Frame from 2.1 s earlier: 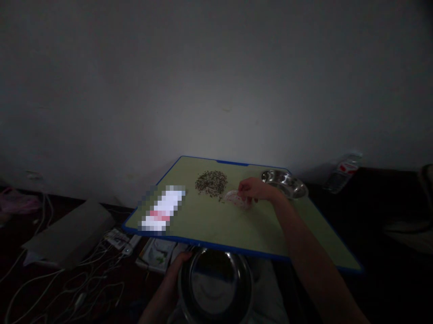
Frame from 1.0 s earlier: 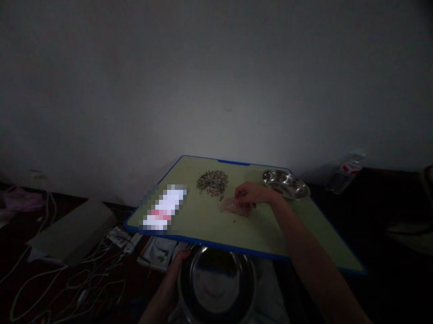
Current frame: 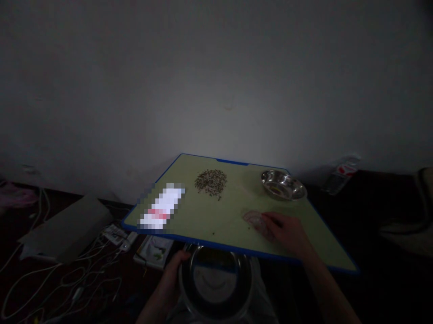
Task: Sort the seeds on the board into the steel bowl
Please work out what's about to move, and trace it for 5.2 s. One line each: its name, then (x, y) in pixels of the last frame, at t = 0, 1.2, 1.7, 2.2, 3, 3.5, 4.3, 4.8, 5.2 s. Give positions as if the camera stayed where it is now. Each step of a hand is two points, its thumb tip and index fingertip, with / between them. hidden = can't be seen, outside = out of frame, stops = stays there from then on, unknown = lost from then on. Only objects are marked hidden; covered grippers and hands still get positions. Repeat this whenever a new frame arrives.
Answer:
translucent pink plastic protractor: (257, 222) (224, 224) (223, 219) (235, 186) (227, 188) (222, 189) (223, 190) (216, 185) (217, 187)
left hand: (192, 254)/(198, 259) (192, 253)/(197, 260) (186, 247)/(194, 247) unknown
right hand: (265, 217)/(260, 217) (230, 216)/(226, 216) (230, 217)/(227, 215) (240, 183)/(235, 181) (232, 186)/(228, 186) (227, 186)/(223, 185) (228, 188)/(224, 185) (221, 180)/(218, 179) (221, 183)/(217, 183)

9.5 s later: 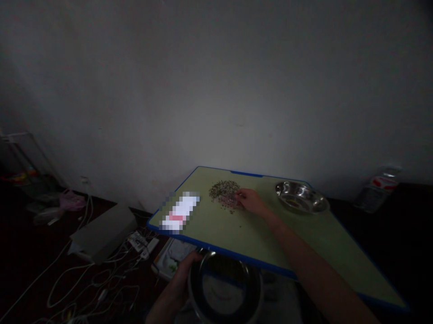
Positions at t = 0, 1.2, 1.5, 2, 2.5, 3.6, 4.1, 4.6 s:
translucent pink plastic protractor: (231, 202) (229, 203) (228, 205) (227, 207) (225, 209) (222, 212) stops
right hand: (236, 197)/(235, 198) (234, 198)/(232, 200) (233, 200)/(231, 202) (230, 202)/(229, 205) (229, 202)/(228, 205) (227, 206)/(225, 209) stops

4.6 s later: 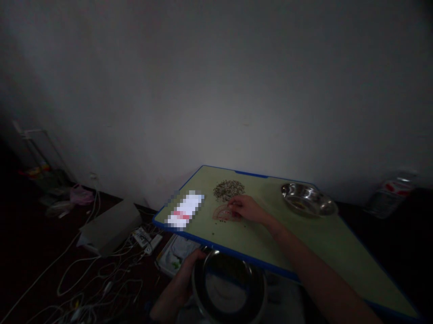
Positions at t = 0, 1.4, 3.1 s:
translucent pink plastic protractor: (226, 213) (237, 218) (224, 226)
round steel bowl: (229, 286) (228, 287) (221, 279)
right hand: (231, 208)/(228, 209) (242, 214)/(241, 213) (228, 220)/(230, 219)

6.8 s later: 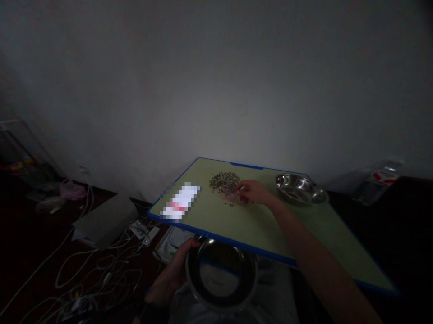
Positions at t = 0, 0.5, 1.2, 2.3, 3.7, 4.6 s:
translucent pink plastic protractor: (233, 195) (231, 200) (230, 202) (229, 204) (226, 208) (226, 210)
right hand: (237, 194)/(237, 194) (235, 196)/(235, 197) (234, 198)/(233, 198) (233, 199)/(232, 199) (230, 203)/(229, 203) (229, 205)/(229, 205)

